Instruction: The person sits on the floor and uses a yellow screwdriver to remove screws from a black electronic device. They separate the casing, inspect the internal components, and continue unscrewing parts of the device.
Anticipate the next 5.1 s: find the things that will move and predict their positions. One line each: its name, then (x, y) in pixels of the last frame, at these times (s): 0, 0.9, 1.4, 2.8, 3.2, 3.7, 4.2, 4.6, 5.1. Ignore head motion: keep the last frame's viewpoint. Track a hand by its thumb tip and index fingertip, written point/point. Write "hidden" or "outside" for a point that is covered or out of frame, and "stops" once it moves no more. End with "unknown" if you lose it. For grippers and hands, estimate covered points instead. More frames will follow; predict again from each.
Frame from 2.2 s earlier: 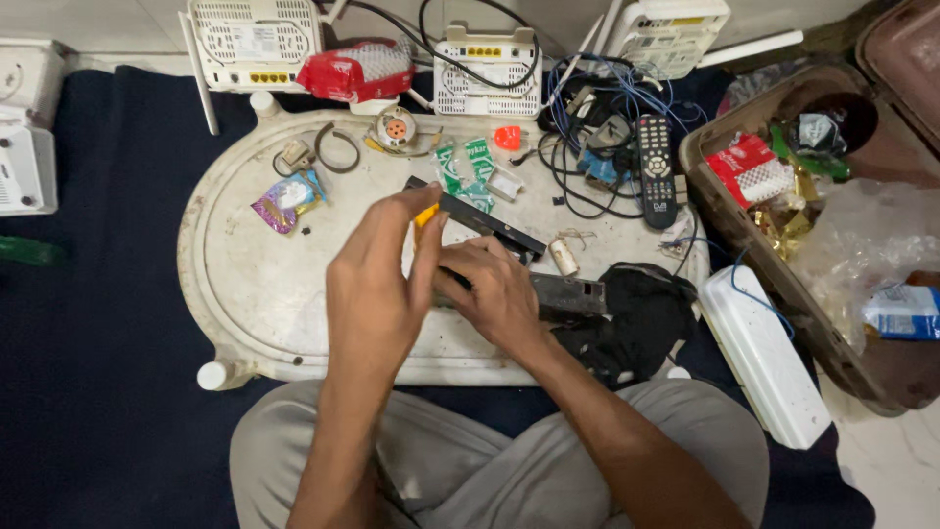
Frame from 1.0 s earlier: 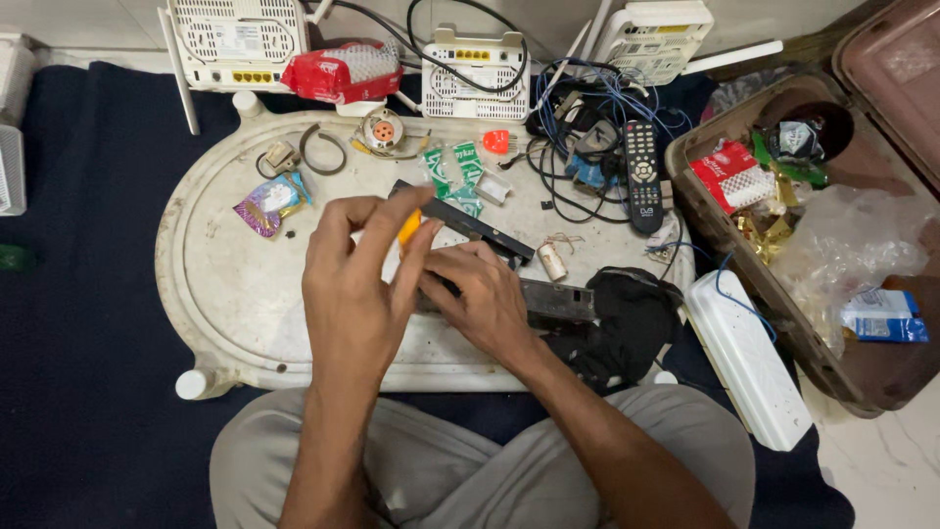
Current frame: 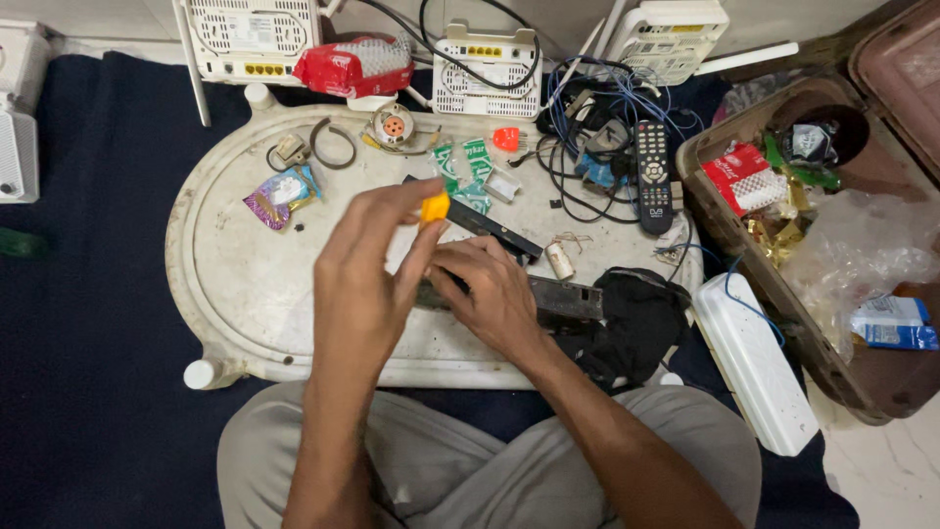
yellow-handled screwdriver: (433, 215) (424, 227) (415, 236) (417, 227) (427, 227) (456, 201) (450, 200) (439, 213) (435, 212)
left hand: (441, 228)/(431, 186) (437, 232)/(433, 195) (442, 230)/(426, 194) (444, 216)/(423, 176) (368, 248)/(367, 226) (419, 279)/(416, 266) (362, 289)/(354, 285) (351, 301)/(352, 297) (410, 270)/(403, 242)
right hand: (429, 274)/(429, 255) (428, 278)/(427, 256) (429, 278)/(426, 251) (432, 276)/(430, 250) (434, 265)/(427, 251) (440, 256)/(437, 246) (436, 254)/(433, 243) (435, 260)/(431, 248) (443, 262)/(440, 249)

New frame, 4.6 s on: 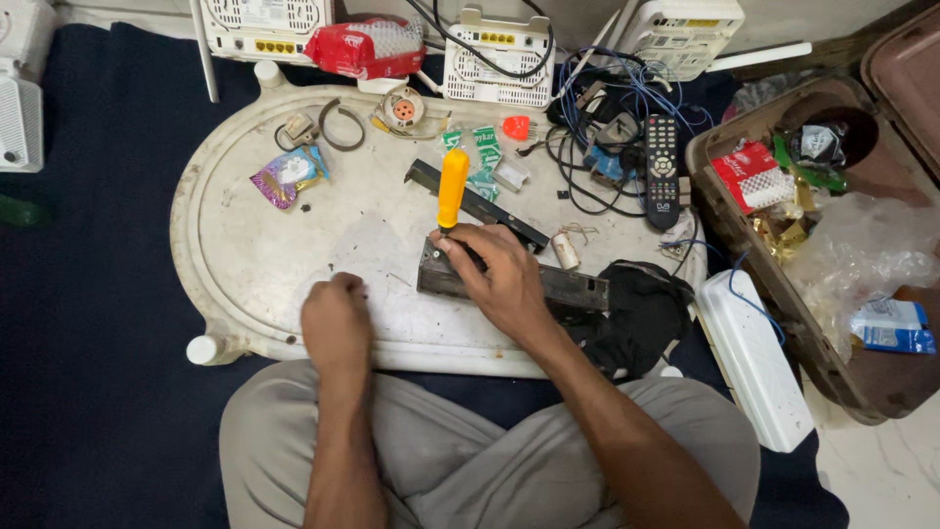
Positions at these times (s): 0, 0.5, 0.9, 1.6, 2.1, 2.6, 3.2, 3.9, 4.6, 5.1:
yellow-handled screwdriver: (451, 198) (448, 197) (495, 202) (608, 231) (620, 229) (594, 226) (600, 233) (594, 231) (591, 233) (599, 234)
left hand: (353, 284)/(355, 280) (420, 255)/(414, 226) (488, 233)/(484, 201) (604, 281)/(596, 243) (623, 274)/(613, 234) (609, 269)/(610, 242) (602, 275)/(601, 250) (597, 274)/(594, 248) (599, 277)/(604, 247) (607, 275)/(614, 238)
right hand: (445, 246)/(442, 234) (454, 248)/(450, 235) (482, 254)/(482, 238) (611, 290)/(603, 276) (623, 285)/(617, 275) (622, 287)/(617, 275) (620, 291)/(614, 278) stops

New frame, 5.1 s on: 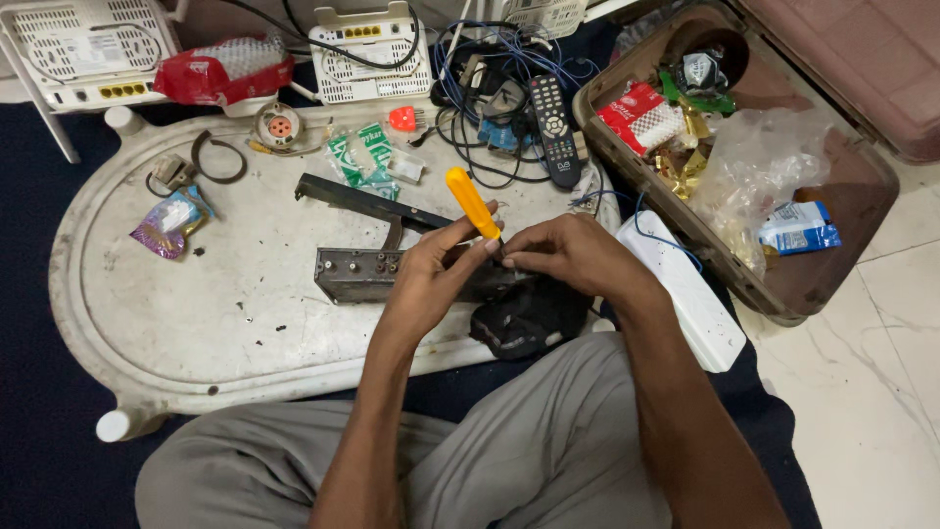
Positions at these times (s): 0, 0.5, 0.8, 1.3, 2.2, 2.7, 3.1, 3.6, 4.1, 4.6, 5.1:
yellow-handled screwdriver: (477, 210) (482, 222) (482, 227) (488, 233) (463, 215) (457, 207) (460, 208) (475, 213) (484, 216) (497, 223) (516, 236)
left hand: (490, 250)/(492, 211) (499, 256)/(492, 231) (503, 259)/(481, 236) (510, 255)/(480, 241) (487, 248)/(493, 214) (476, 240)/(478, 208) (474, 243)/(480, 212) (484, 247)/(494, 207) (497, 217)/(510, 179) (519, 235)/(496, 219) (541, 233)/(507, 227)
right hand: (512, 266)/(507, 254) (515, 267)/(509, 255) (514, 267)/(507, 254) (519, 268)/(505, 252) (508, 259)/(501, 249) (503, 260)/(497, 249) (503, 261)/(497, 249) (507, 266)/(502, 257) (509, 267)/(506, 257) (516, 275)/(506, 255) (528, 272)/(528, 263)

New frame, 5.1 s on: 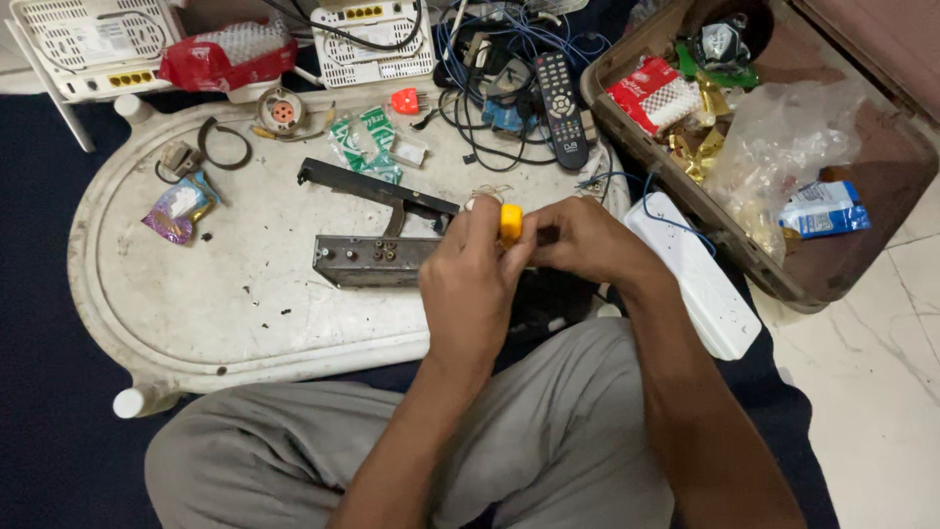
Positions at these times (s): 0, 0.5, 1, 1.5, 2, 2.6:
yellow-handled screwdriver: (510, 225) (502, 230) (515, 228) (505, 203) (509, 186) (502, 198)
left hand: (532, 222)/(497, 216) (502, 241)/(507, 200) (533, 232)/(511, 206) (503, 218)/(490, 159) (456, 206)/(469, 175) (512, 190)/(523, 139)
right hand: (525, 262)/(525, 253) (511, 264)/(508, 248) (518, 260)/(521, 252) (513, 250)/(505, 237) (505, 243)/(492, 231) (504, 250)/(498, 237)

